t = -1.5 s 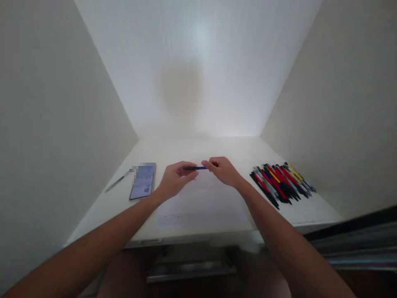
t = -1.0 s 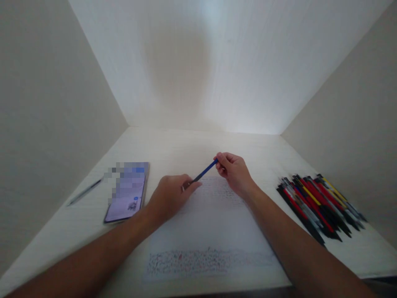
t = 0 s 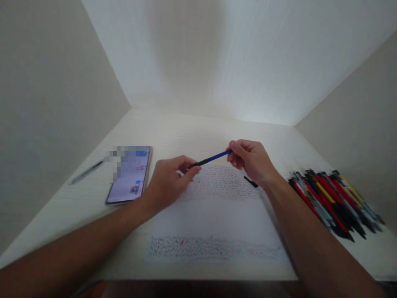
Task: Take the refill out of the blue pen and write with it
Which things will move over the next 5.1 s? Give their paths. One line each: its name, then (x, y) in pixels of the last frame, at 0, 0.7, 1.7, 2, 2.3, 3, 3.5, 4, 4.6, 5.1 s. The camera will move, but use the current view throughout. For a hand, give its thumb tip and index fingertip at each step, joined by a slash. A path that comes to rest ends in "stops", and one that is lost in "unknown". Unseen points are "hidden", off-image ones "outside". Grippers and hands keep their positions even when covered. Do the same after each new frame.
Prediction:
blue pen barrel: (219, 155) (218, 162) (214, 167) (226, 159) (229, 155) (230, 157) hidden hidden (227, 147) (227, 147)
black pen grip section: (198, 164) (202, 165) (188, 171) (187, 168) (187, 169) (189, 168) (189, 172) (188, 166) (189, 156) (186, 151)
thin pen refill: hidden hidden hidden (197, 167) (197, 168) (200, 166) (206, 167) (220, 156) (226, 147) (221, 155)
left hand: (199, 168)/(197, 170) (197, 162)/(196, 174) (202, 170)/(202, 171) (193, 166)/(193, 171) (191, 168)/(191, 172) (194, 166)/(194, 170) (201, 169)/(199, 173) (189, 170)/(193, 170) (199, 169)/(200, 164) (205, 170)/(198, 167)
right hand: (230, 143)/(228, 153) (220, 161)/(223, 164) (212, 171)/(211, 168) (224, 161)/(221, 160) (227, 154)/(226, 149) (228, 159)/(227, 158) (209, 170)/(206, 167) (227, 144)/(228, 149) (235, 137)/(234, 139) (213, 156)/(204, 163)

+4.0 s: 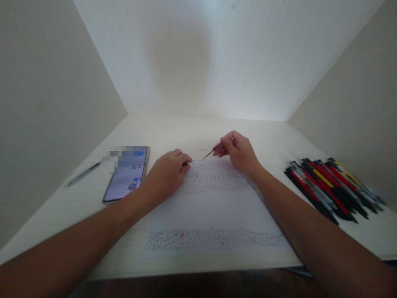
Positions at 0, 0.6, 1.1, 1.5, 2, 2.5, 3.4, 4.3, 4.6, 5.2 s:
black pen grip section: (186, 164) (186, 154) (183, 149) (180, 145) stops
thin pen refill: (216, 148) (221, 140) (216, 146) (232, 137) (270, 203) (260, 229) (261, 231) (264, 177) stops
left hand: (187, 164)/(190, 165) (195, 162)/(196, 157) (202, 162)/(195, 161) (208, 182)/(197, 174) (210, 189)/(192, 184) stops
right hand: (221, 135)/(222, 142) (228, 129)/(228, 131) (208, 147)/(201, 155) (221, 140)/(218, 143) (249, 216)/(249, 214) (241, 245)/(238, 244) (242, 248)/(237, 247) (250, 187)/(251, 184) stops

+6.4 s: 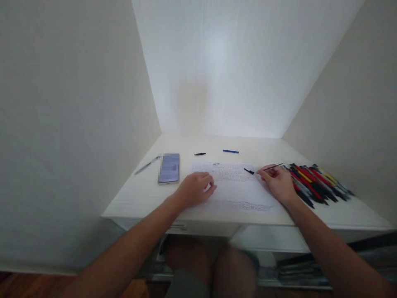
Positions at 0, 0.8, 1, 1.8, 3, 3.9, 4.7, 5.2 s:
thin pen refill: (270, 168) (273, 168) (272, 168) (271, 168) (265, 169) (260, 174) stops
left hand: (214, 185)/(210, 187) (165, 190)/(165, 180) (166, 186)/(162, 177) (177, 179)/(170, 161) (228, 183)/(225, 176) (250, 191)/(243, 176) stops
right hand: (258, 171)/(260, 171) (260, 172)/(263, 173) (259, 171)/(262, 171) (259, 170)/(261, 171) (255, 172)/(256, 173) (250, 178)/(249, 178) stops

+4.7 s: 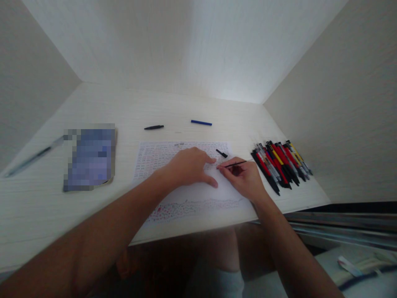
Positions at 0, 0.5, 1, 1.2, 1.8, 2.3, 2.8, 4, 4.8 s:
thin pen refill: (234, 164) (234, 164) (236, 164) (236, 163) (236, 163) (235, 163) (241, 161) (208, 112) (209, 112)
left hand: (218, 185)/(214, 160) (219, 185)/(213, 160) (219, 186)/(214, 159) (218, 186)/(214, 160) (218, 186)/(214, 160) (218, 187)/(214, 160) (217, 187)/(215, 160) (176, 140)/(178, 146) (182, 126)/(184, 130)
right hand: (221, 168)/(219, 167) (222, 168)/(221, 167) (223, 168)/(221, 167) (224, 167)/(222, 166) (224, 167)/(222, 167) (224, 168)/(223, 168) (226, 165)/(227, 163) (199, 116)/(198, 119) (201, 113)/(199, 117)

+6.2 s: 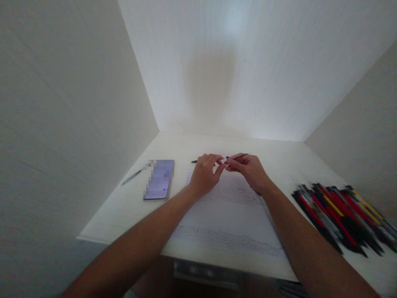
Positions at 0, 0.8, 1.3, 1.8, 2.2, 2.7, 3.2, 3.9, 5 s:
black pen grip section: (195, 161) (201, 162) (220, 164) (220, 165) (219, 161) (215, 163) (217, 163) (221, 165) (210, 155)
thin pen refill: (236, 157) (240, 155) (245, 152) (241, 153) (242, 153) (238, 154) (236, 155) (234, 156) (215, 150)
left hand: (225, 165)/(223, 160) (197, 164)/(200, 165) (221, 166)/(224, 165) (220, 168)/(223, 166) (216, 166)/(221, 162) (214, 166)/(218, 164) (216, 166)/(221, 164) (220, 169)/(223, 166) (213, 166)/(213, 160)
right hand: (229, 161)/(228, 161) (234, 158)/(246, 145) (240, 155)/(252, 140) (235, 155)/(249, 141) (234, 155)/(249, 141) (232, 156)/(246, 139) (231, 158)/(244, 139) (229, 160)/(238, 143) (223, 177)/(215, 176)

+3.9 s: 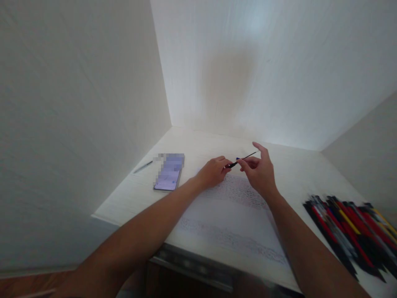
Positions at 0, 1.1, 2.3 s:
black pen grip section: (230, 166) (220, 154) (221, 157)
thin pen refill: (246, 157) (226, 150) (225, 150)
left hand: (230, 169)/(233, 166) (222, 165)/(223, 159) (225, 161)/(227, 163)
right hand: (240, 161)/(251, 145) (232, 177)/(223, 175) (233, 170)/(229, 169)

